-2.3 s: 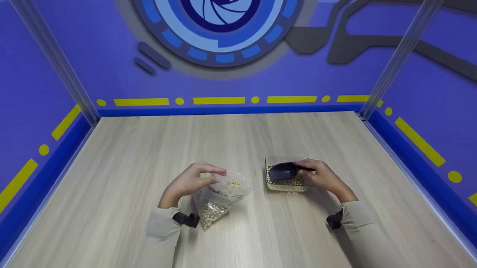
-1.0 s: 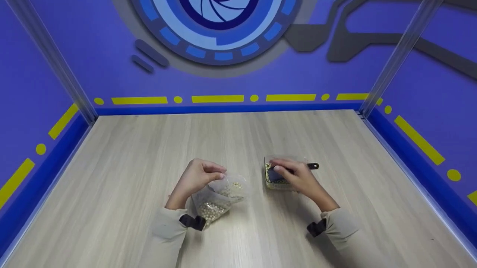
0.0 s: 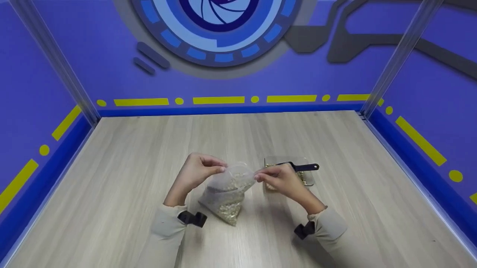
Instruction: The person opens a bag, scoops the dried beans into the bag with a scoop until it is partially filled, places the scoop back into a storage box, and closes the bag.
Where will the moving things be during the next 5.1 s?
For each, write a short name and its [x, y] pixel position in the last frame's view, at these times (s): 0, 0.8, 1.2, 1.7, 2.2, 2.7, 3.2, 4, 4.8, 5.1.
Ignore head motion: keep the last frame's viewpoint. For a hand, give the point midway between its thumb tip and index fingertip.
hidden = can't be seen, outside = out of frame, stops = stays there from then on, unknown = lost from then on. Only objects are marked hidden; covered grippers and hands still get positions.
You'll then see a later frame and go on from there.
clear zip bag of dried beans: [227, 194] [240, 181] stops
right hand: [258, 180] [266, 169] [266, 168] [266, 168] [265, 168] [266, 168] [265, 167] [263, 167] [259, 167] [258, 168]

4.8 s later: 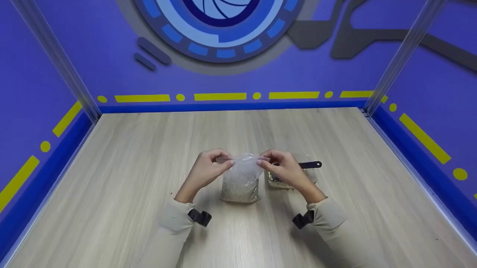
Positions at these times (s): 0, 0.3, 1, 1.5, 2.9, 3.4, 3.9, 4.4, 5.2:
right hand: [261, 165] [260, 166] [259, 164] [256, 167] [244, 165] [243, 167] [244, 167] [243, 166] [252, 167]

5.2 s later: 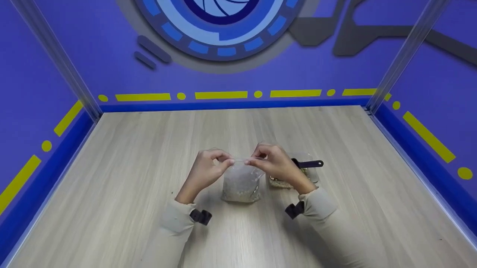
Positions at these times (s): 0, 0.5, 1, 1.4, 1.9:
left hand: [237, 164] [235, 163] [232, 161] [229, 160] [227, 159]
right hand: [252, 166] [257, 165] [264, 163] [266, 161] [267, 158]

